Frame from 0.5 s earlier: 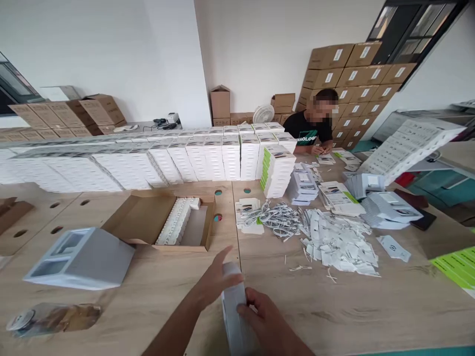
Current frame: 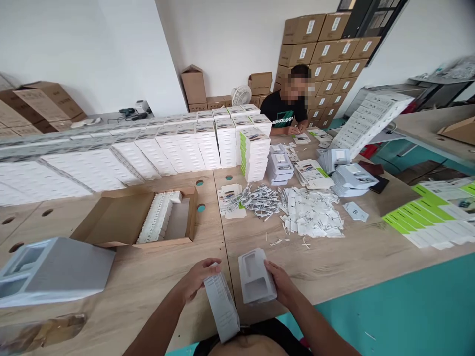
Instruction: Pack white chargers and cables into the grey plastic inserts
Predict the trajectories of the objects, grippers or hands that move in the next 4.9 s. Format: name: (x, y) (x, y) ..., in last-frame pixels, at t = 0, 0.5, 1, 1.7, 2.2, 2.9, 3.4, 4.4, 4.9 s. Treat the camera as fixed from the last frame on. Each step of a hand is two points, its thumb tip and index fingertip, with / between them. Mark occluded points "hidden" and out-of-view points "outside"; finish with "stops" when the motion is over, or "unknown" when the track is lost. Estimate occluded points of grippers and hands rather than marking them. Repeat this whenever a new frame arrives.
small stack of empty grey inserts: (221, 307) (228, 302) (227, 282) (285, 270) (280, 276) (261, 298) (332, 273) (384, 244) (374, 244)
grey plastic insert: hidden hidden (277, 270) (255, 277) stops
grey plastic insert: hidden hidden hidden hidden (304, 263) (287, 268) stops
left hand: (221, 266)/(223, 261) (240, 286)/(238, 269) (232, 268)/(231, 264) (288, 261)/(281, 253) (281, 260)/(272, 258) (264, 283)/(258, 276) (339, 256)/(308, 246) (392, 228)/(348, 220) (382, 230)/(350, 225)
right hand: (264, 262)/(261, 266) (236, 309)/(233, 313) (293, 269)/(291, 275) (299, 271)/(296, 278) (333, 254)/(330, 255) (352, 266)/(347, 269) (361, 256)/(351, 255) (397, 240)/(383, 240) (424, 232)/(411, 235)

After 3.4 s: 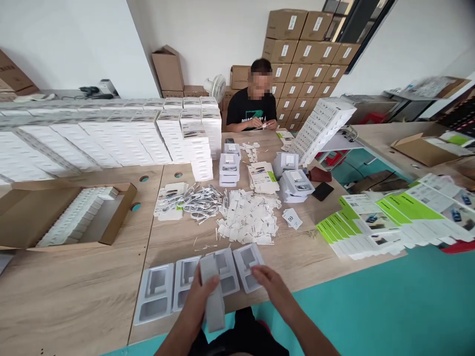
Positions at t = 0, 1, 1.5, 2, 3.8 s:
small stack of empty grey inserts: (212, 293) (278, 260) (270, 259) (292, 258) hidden
grey plastic insert: (186, 282) (186, 282) (186, 282) (186, 282) (147, 297)
grey plastic insert: (249, 267) hidden hidden (225, 270) (225, 270)
left hand: (221, 275)/(210, 259) (286, 244)/(261, 231) (278, 245)/(262, 236) (296, 242)/(271, 230) (171, 294)/(162, 277)
right hand: (257, 271)/(253, 269) (294, 255)/(286, 253) (328, 245)/(321, 247) (302, 263)/(297, 266) (308, 282)/(307, 274)

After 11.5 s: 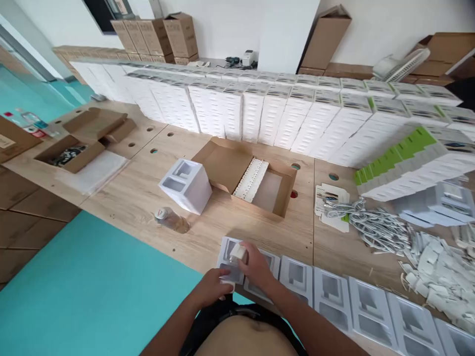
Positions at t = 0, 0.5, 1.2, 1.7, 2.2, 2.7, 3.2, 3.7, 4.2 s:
white charger: (228, 285) (224, 280) (260, 266) (264, 259) stops
left hand: (230, 288)/(234, 276) (227, 281)/(231, 277) (262, 283)/(260, 248) (255, 273)/(253, 242) (221, 220)/(220, 208) stops
right hand: (243, 259)/(241, 246) (236, 254)/(233, 254) (264, 274)/(263, 265) (265, 257)/(261, 248) (249, 177)/(262, 168) (252, 179)/(260, 170) (251, 180)/(260, 171) (250, 180)/(257, 177) unknown

